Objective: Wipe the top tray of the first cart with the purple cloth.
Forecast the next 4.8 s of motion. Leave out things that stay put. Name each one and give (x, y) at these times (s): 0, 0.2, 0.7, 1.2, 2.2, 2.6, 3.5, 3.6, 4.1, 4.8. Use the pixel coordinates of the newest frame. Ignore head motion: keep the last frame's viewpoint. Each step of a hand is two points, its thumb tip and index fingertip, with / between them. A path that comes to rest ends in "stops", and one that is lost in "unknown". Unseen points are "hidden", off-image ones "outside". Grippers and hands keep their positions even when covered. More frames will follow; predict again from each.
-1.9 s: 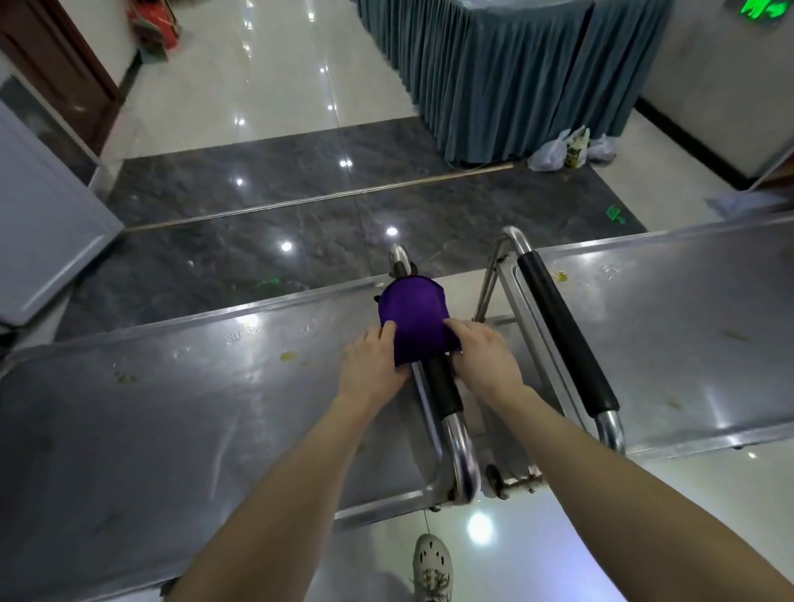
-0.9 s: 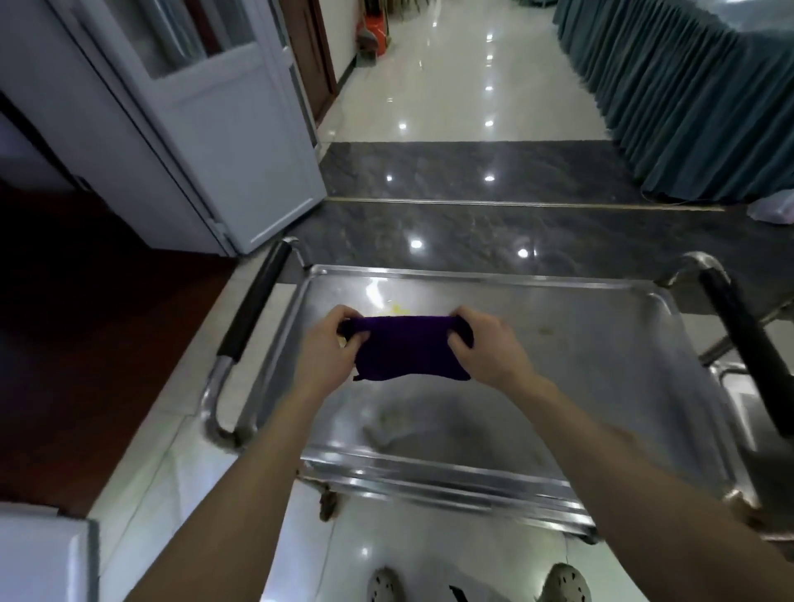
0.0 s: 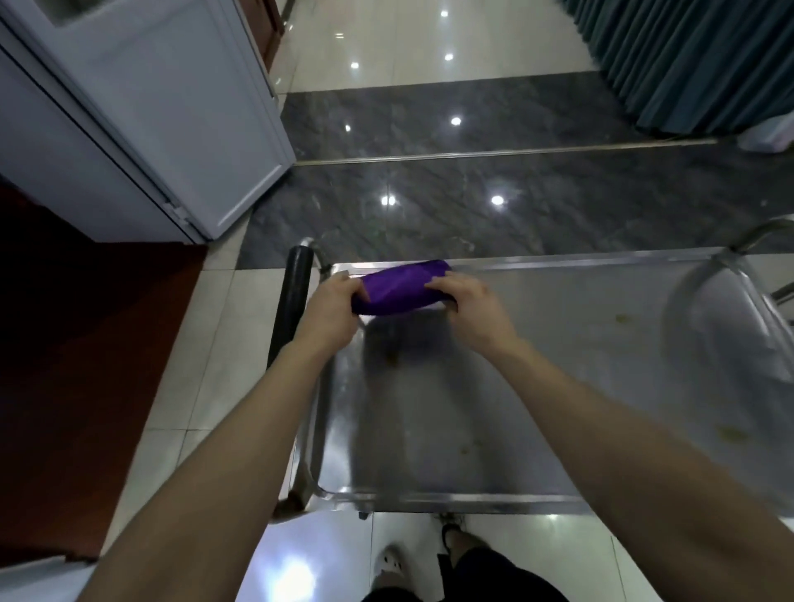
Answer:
purple cloth: (401, 288) (401, 355) (404, 354) (380, 290) (372, 354) (371, 324) (480, 446) (480, 447) (488, 304) (414, 299)
left hand: (346, 313)/(365, 304) (355, 384)/(361, 373) (310, 314)/(296, 278) (306, 315)/(291, 276) (301, 352)/(278, 310) (302, 348)/(278, 307) (389, 427)/(384, 350) (398, 432)/(395, 348) (402, 432)/(385, 342) (402, 426)/(384, 336)
right hand: (453, 307)/(432, 287) (448, 388)/(428, 371) (371, 369)/(394, 330) (341, 301)/(364, 274) (328, 363)/(357, 326) (330, 337)/(350, 309) (433, 466)/(462, 414) (437, 465)/(464, 416) (447, 303)/(470, 280) (383, 321)/(380, 297)

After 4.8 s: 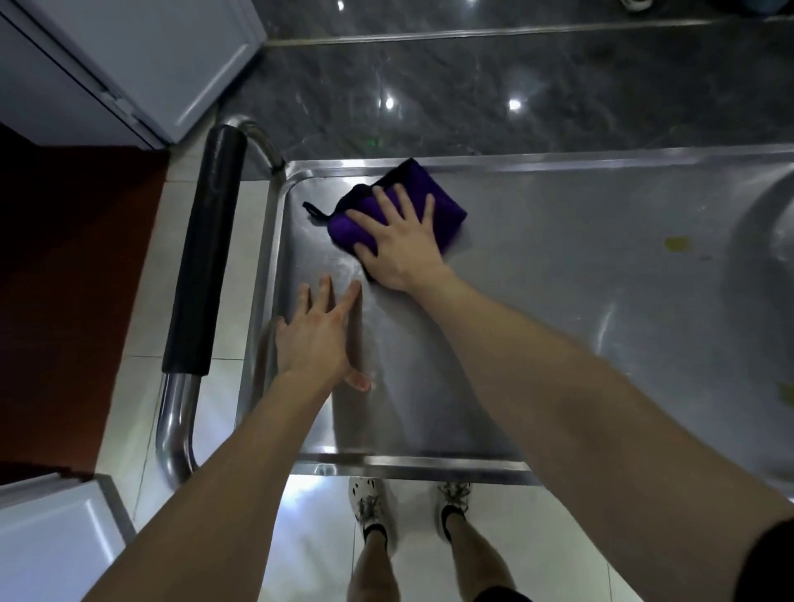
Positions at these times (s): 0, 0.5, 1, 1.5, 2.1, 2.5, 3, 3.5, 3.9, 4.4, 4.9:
purple cloth: (397, 218) (470, 285) (518, 376) (601, 416) (678, 418) outside (737, 394) (694, 340) (705, 348) outside outside
left hand: (375, 383)/(354, 268) (377, 391)/(358, 277) (378, 394)/(359, 307) (479, 442)/(484, 344) (613, 451)/(611, 340) (601, 445)/(607, 341) (602, 445)/(607, 337) (599, 439)/(603, 329) (601, 358)/(607, 254) (600, 348)/(596, 238) (607, 346)/(604, 229)
right hand: (354, 247)/(352, 214) (432, 307)/(437, 272) (468, 400)/(478, 361) (556, 421)/(595, 368) (628, 440)/(636, 386) (790, 410)/outside (691, 402)/(696, 368) (639, 355)/(639, 318) (648, 364)/(652, 323) (786, 282)/outside (765, 261)/(777, 231)

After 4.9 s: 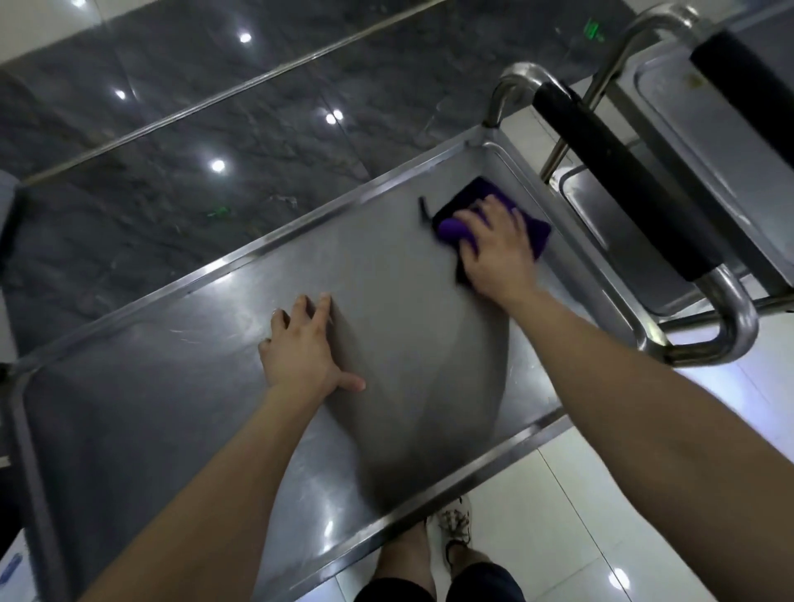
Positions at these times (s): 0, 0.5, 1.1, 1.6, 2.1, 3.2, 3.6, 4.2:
purple cloth: (490, 228) (394, 221) (406, 237) (529, 206) (469, 201) (504, 346) (526, 359) (617, 325)
left hand: (374, 386)/(327, 286) (373, 383)/(326, 281) (375, 380)/(329, 278) (424, 365)/(379, 264) (440, 347)/(385, 250) (435, 341)/(367, 270) (445, 425)/(404, 381) (463, 419)/(424, 376)
right hand: (466, 244)/(464, 215) (376, 242)/(363, 218) (387, 261)/(374, 241) (498, 218)/(498, 192) (442, 229)/(432, 203) (481, 382)/(465, 355) (505, 386)/(493, 355) (604, 344)/(589, 316)

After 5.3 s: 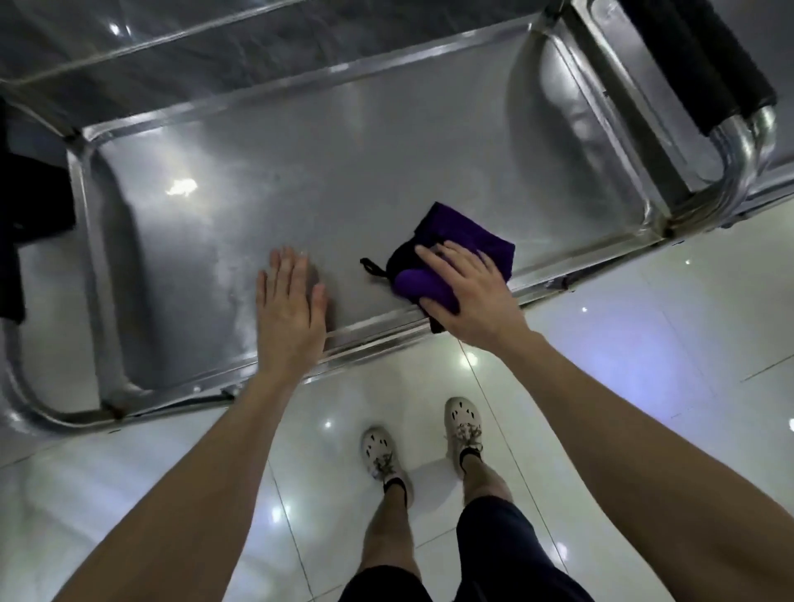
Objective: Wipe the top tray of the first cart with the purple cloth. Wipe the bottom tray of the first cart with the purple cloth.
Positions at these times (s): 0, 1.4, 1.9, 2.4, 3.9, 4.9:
purple cloth: (450, 261) (260, 156) (231, 192) (267, 273) (202, 353) (238, 374)
left hand: (317, 282)/(299, 248) (231, 302)/(200, 273) (219, 300)/(193, 276) (41, 293)/(21, 258) (13, 336)/outside (159, 476)/(149, 432)
right hand: (423, 295)/(424, 244) (236, 179)/(232, 142) (213, 229)/(205, 192) (260, 314)/(236, 275) (194, 397)/(174, 358) (221, 354)/(238, 345)

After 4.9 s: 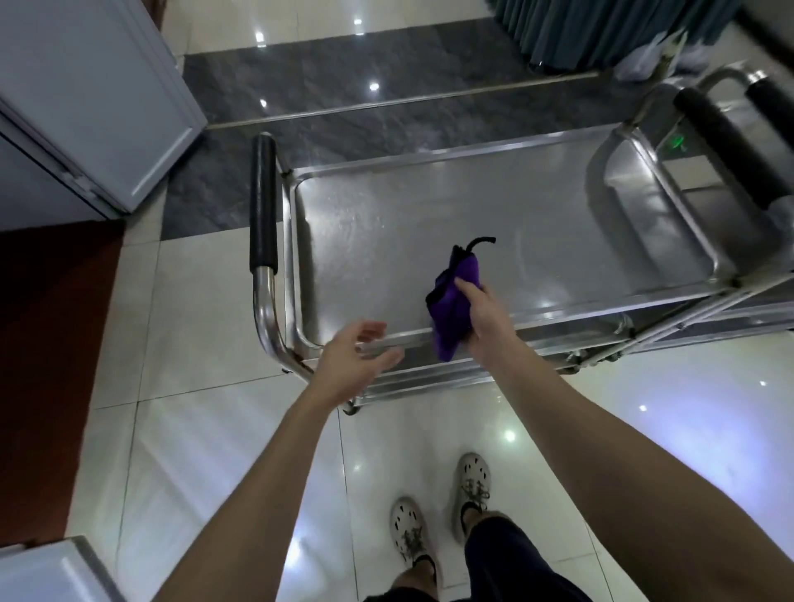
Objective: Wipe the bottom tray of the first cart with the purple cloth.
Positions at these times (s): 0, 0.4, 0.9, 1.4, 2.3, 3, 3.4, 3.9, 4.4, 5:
purple cloth: (453, 302) (447, 343) (440, 441) (416, 419) (401, 373) (357, 320) (358, 329) (374, 342) (464, 337) (425, 302)
left hand: (402, 350)/(387, 328) (436, 356)/(437, 328) (432, 467)/(427, 428) (380, 419)/(366, 407) (338, 368)/(319, 373) (312, 358)/(316, 372) (314, 358)/(318, 375) (313, 359)/(317, 371) (396, 341)/(382, 334) (399, 333)/(380, 319)
right hand: (451, 282)/(455, 283) (479, 331)/(497, 336) (447, 422)/(447, 405) (436, 404)/(446, 390) (383, 395)/(378, 362) (331, 340)/(333, 311) (333, 341)/(333, 317) (352, 358)/(349, 334) (437, 350)/(441, 319) (403, 314)/(403, 290)

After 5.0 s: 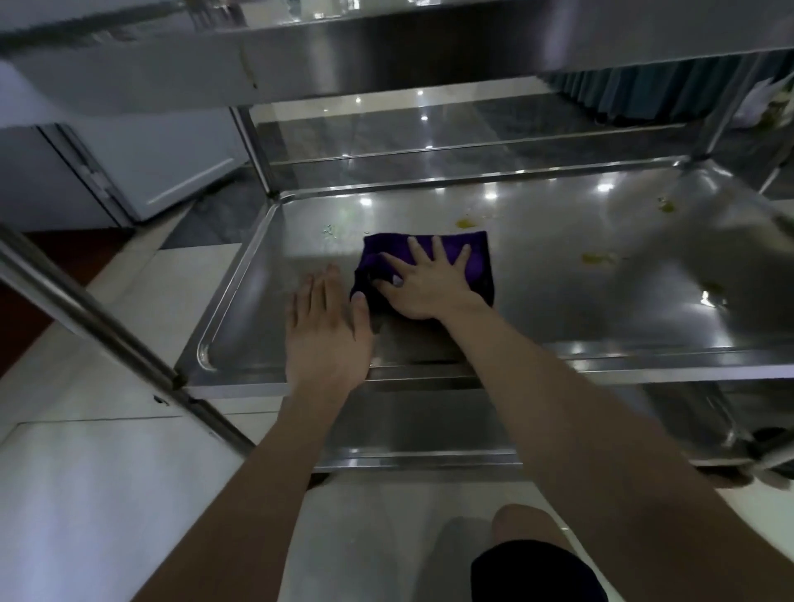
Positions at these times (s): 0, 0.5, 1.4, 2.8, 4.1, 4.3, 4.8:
purple cloth: (424, 272) (503, 271) (628, 280) (787, 293) (721, 306) (722, 305) (531, 295)
left hand: (351, 297)/(327, 279) (350, 294)/(320, 268) (496, 265)/(468, 251) (544, 276)/(516, 250) (522, 276)/(505, 262) (434, 281)/(411, 273) (436, 284)/(420, 263)
right hand: (376, 281)/(388, 253) (451, 275)/(458, 247) (569, 279)/(583, 246) (748, 289)/(746, 262) (689, 317)/(671, 284) (687, 317)/(669, 280) (486, 306)/(481, 272)

